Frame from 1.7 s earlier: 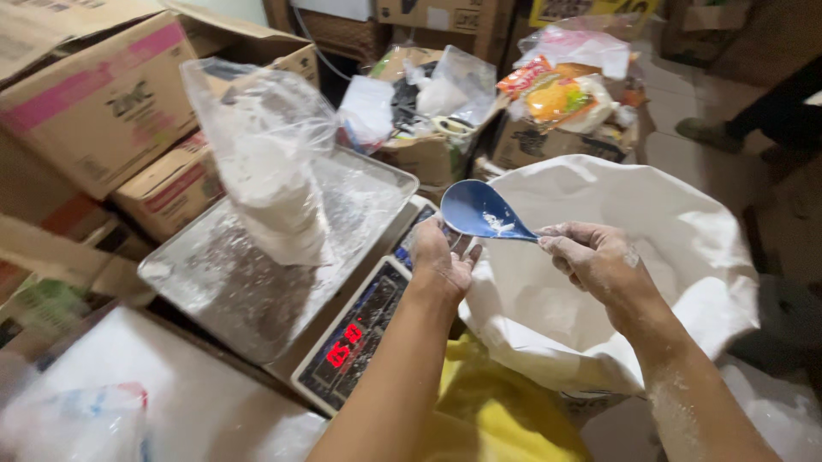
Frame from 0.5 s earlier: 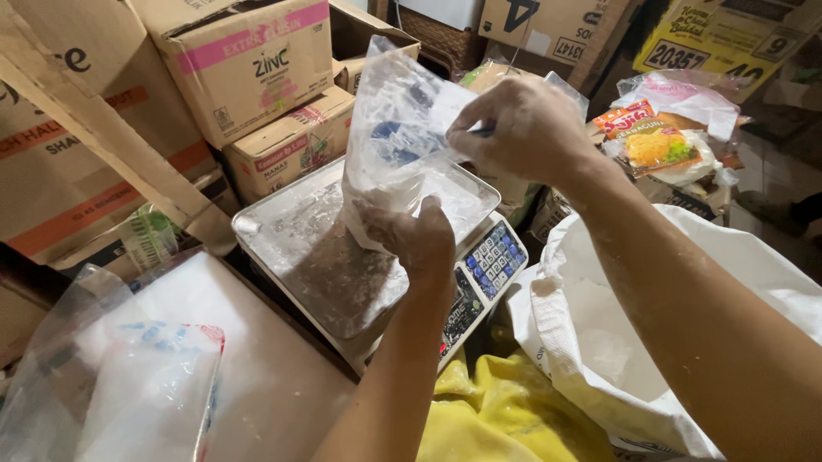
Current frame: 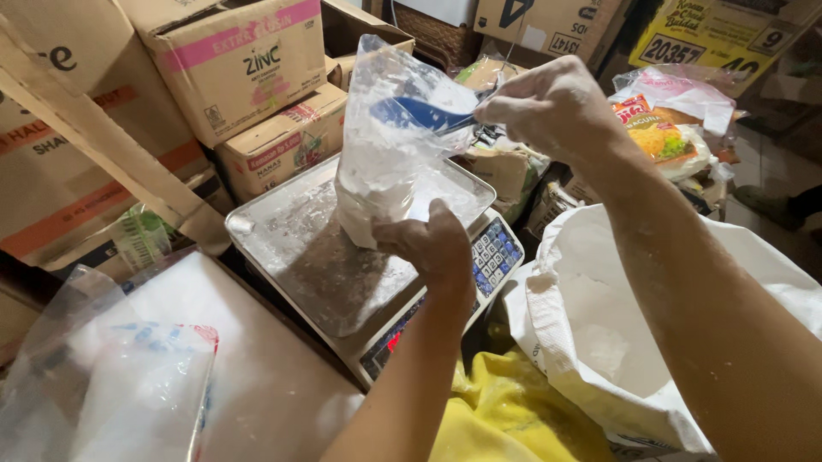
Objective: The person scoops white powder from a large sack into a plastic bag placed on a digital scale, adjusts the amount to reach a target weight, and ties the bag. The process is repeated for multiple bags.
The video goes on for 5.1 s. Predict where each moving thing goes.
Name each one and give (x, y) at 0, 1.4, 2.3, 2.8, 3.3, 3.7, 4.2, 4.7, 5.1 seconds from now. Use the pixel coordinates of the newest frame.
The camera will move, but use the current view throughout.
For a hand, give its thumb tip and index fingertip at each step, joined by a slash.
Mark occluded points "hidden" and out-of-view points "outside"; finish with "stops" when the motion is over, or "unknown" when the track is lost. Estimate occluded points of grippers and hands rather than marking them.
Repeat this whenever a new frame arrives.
blue plastic scoop: (421, 115) (678, 272) (678, 315) (678, 336) stops
clear plastic bag of white powder: (388, 167) (377, 152) (377, 152) (377, 152) (377, 152) (377, 152) (377, 152) (401, 161) (387, 152)
left hand: (439, 209)/(387, 216) (564, 206)/(533, 203) (689, 263)/(657, 247) (646, 300)/(635, 296) (710, 284)/(688, 277) (678, 277)/(661, 280) (540, 226)/(551, 216) (379, 58)/(331, 41) (330, 55)/(333, 65)
right hand: (484, 109)/(485, 111) (789, 278)/(775, 286) (674, 321)/(683, 301) (686, 271)/(649, 266) (687, 279)/(648, 273) (677, 308)/(677, 328) (589, 254)/(604, 261) (441, 108)/(444, 145) (440, 83)/(447, 107)

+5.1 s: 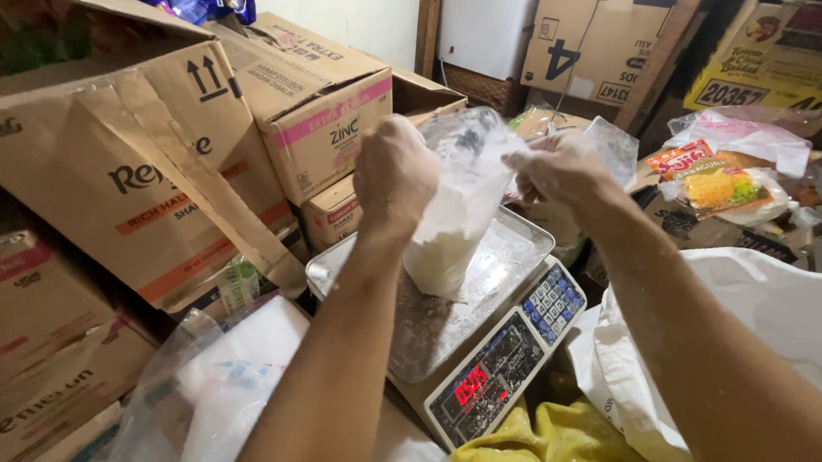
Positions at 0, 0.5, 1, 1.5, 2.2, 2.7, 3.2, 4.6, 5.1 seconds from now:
clear plastic bag of white powder: (452, 212) (445, 217) (450, 235) (446, 249) (452, 258) (449, 274) (439, 284) (701, 227) (736, 374)
left hand: (415, 142)/(416, 149) (397, 104)/(402, 121) (475, 212)/(424, 159) (470, 189)/(444, 156) (464, 203)/(474, 218) (470, 190)/(467, 201) (453, 215)/(451, 221) (728, 77)/(721, 87) outside
right hand: (508, 158)/(514, 178) (502, 132)/(505, 153) (471, 226)/(471, 200) (449, 192)/(438, 197) (464, 189)/(464, 215) (464, 174)/(457, 195) (439, 228)/(423, 257) (811, 356)/(775, 334) (732, 414)/(743, 411)

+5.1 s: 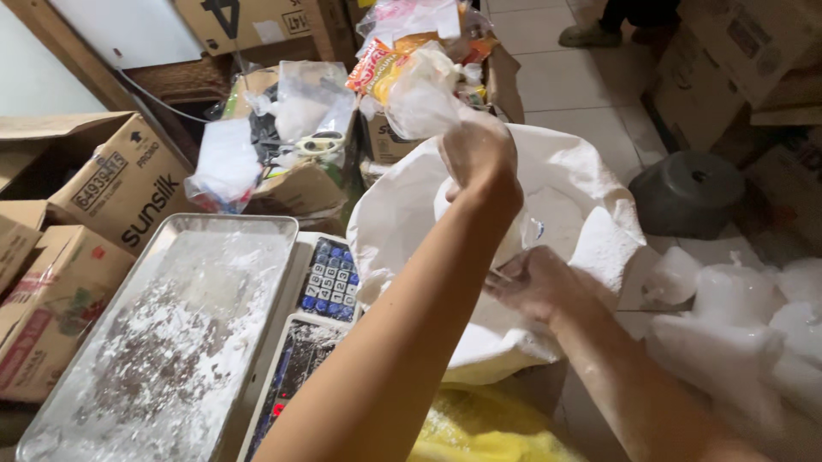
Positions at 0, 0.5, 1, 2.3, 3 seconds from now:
clear plastic bag of white powder: (503, 231) (500, 238) (491, 250) (469, 268) (466, 275)
left hand: (487, 113)/(499, 119) (489, 116)/(496, 119) (494, 186)/(475, 188) (471, 238)/(456, 239) (454, 208)/(469, 231)
right hand: (500, 280)/(503, 275) (507, 264)/(477, 254) (520, 232)/(477, 242) (491, 238)/(473, 241) (475, 246)/(468, 258)

